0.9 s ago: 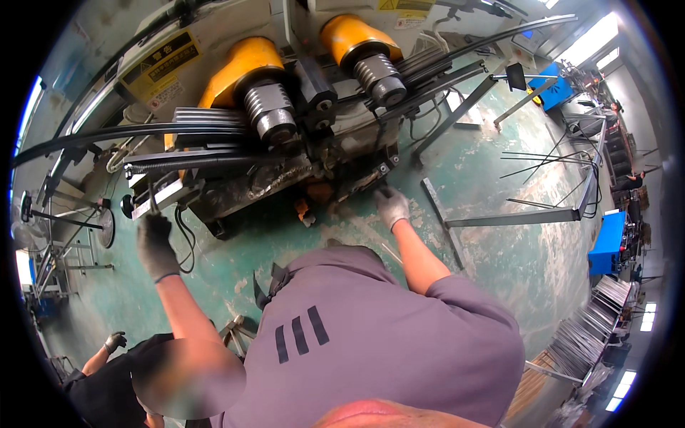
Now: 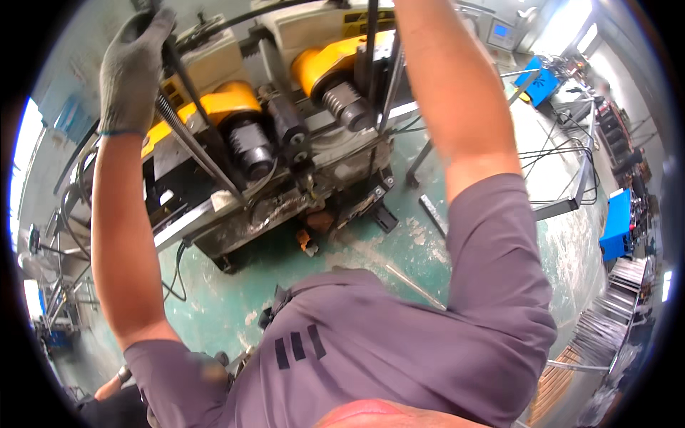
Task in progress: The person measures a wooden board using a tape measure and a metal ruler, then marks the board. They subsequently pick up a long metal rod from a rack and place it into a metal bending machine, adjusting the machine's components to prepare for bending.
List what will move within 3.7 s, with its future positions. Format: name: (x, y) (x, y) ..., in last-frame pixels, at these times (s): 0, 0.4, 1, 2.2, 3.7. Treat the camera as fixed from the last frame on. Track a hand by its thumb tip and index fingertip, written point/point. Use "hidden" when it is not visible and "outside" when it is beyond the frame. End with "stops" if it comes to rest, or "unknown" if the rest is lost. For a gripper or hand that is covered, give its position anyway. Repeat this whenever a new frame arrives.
bunch of long black metal rods: (305, 166) (307, 154) (297, 159) (300, 152) (320, 248)
left hand: (168, 13)/(169, 21) (169, 20)/(162, 22) (144, 30)/(149, 11) (186, 47)/(176, 44) (175, 330)/(172, 334)
right hand: outside outside outside outside (297, 101)/(289, 108)

